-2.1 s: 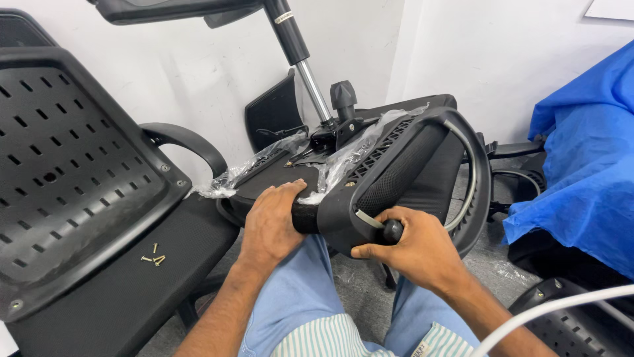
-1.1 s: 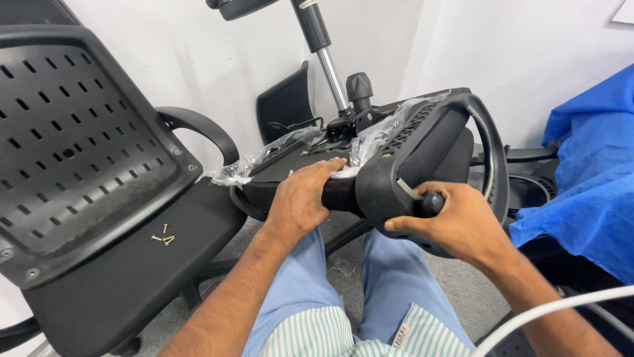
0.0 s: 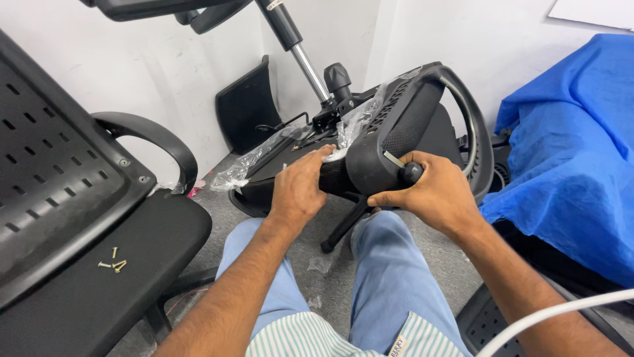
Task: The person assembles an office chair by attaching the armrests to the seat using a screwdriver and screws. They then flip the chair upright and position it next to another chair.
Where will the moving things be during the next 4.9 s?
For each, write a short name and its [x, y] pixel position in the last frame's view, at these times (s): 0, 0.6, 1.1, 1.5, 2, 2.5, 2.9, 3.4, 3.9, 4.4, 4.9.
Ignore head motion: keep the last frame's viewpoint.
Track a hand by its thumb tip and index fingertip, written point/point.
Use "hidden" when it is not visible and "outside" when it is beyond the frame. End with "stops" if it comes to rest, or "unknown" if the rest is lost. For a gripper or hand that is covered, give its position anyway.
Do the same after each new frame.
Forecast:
black swivel chair with armrests and no backrest: [347, 147] [351, 148] [344, 154] [345, 157] [368, 161] [386, 159] [391, 150] [390, 137] [387, 151] [373, 151] [375, 137]
black-handled screwdriver: [411, 174] [442, 163] [453, 155] [460, 156] [494, 150] [501, 124] [498, 108] [489, 95] [387, 299] [356, 311] [360, 308]
left hand: [317, 182]/[331, 146] [329, 185]/[340, 145] [332, 195]/[334, 149] [341, 194]/[335, 154] [367, 190]/[356, 164] [393, 186]/[369, 141] [411, 173]/[376, 139] [404, 154]/[375, 130] [397, 145]/[370, 125] [392, 134]/[364, 114] [385, 111]/[356, 96]
right hand: [375, 206]/[398, 176] [391, 204]/[417, 173] [403, 204]/[429, 157] [406, 210]/[440, 163] [428, 205]/[467, 176] [438, 173]/[477, 159] [446, 152]/[483, 134] [433, 126]/[472, 81] [356, 259]/[354, 277] [346, 264]/[341, 283] [359, 271]/[347, 275]

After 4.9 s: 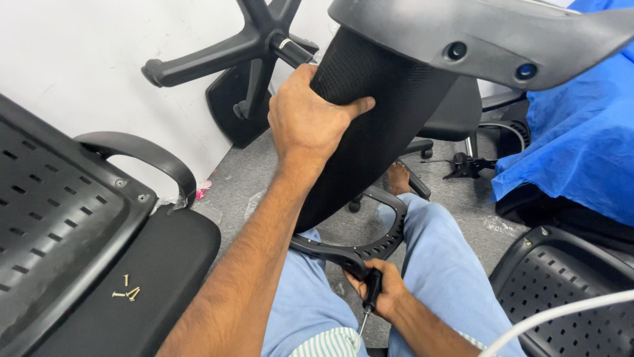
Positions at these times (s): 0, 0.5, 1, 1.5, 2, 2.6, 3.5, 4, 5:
black swivel chair with armrests and no backrest: [367, 124] [351, 114] [333, 110] [319, 126] [325, 146] [323, 145] [319, 162] [323, 171] [336, 174]
black-handled screwdriver: [369, 300] [382, 302] [402, 299] [431, 292] [460, 302] [456, 313] [455, 312] [458, 291] [455, 257]
left hand: [371, 101]/[336, 86] [345, 75]/[295, 62] [302, 54]/[272, 74] [277, 67]/[257, 90] [277, 92]/[258, 115] [279, 87]/[261, 111] [253, 123]/[237, 154] [252, 153]/[245, 174] [280, 185]/[253, 210]
right hand: [366, 262]/[354, 268] [379, 253]/[369, 258] [406, 251]/[393, 253] [429, 237]/[417, 245] [454, 238]/[441, 247] [456, 247]/[444, 253] [455, 239]/[450, 245] [457, 223]/[469, 230] [456, 195]/[471, 203]

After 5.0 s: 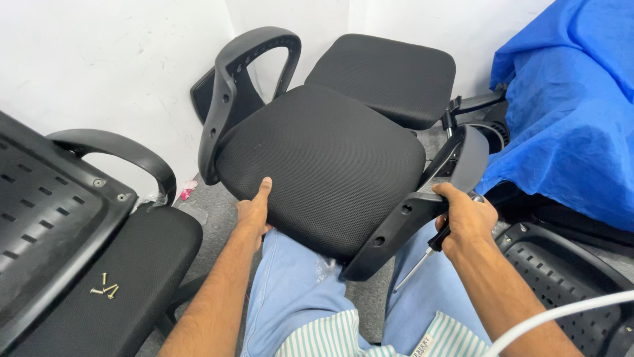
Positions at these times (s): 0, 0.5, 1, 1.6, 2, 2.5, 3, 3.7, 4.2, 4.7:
black swivel chair with armrests and no backrest: [322, 167] [320, 168] [321, 172] [311, 179] [314, 181] [312, 184] [314, 180] [321, 176] stops
black-handled screwdriver: [436, 244] [433, 222] [441, 220] [437, 206] [441, 201] [457, 209] [463, 227] [460, 232] [462, 229] [434, 218]
left hand: [267, 180]/[242, 205] [271, 193]/[262, 217] [281, 209]/[277, 229] [283, 230]/[284, 250] [295, 238]/[295, 257] [243, 253]/[230, 267] [242, 230]/[198, 220] [245, 223]/[204, 210] [244, 227]/[207, 212] [205, 243]/[194, 230]
right hand: [436, 185]/[450, 192] [433, 169]/[449, 170] [438, 167]/[450, 168] [425, 155]/[436, 153] [427, 152]/[435, 151] [425, 161]/[439, 156] [406, 190]/[429, 192] [411, 192]/[426, 189] [407, 192]/[438, 208] [377, 183]/[403, 197]

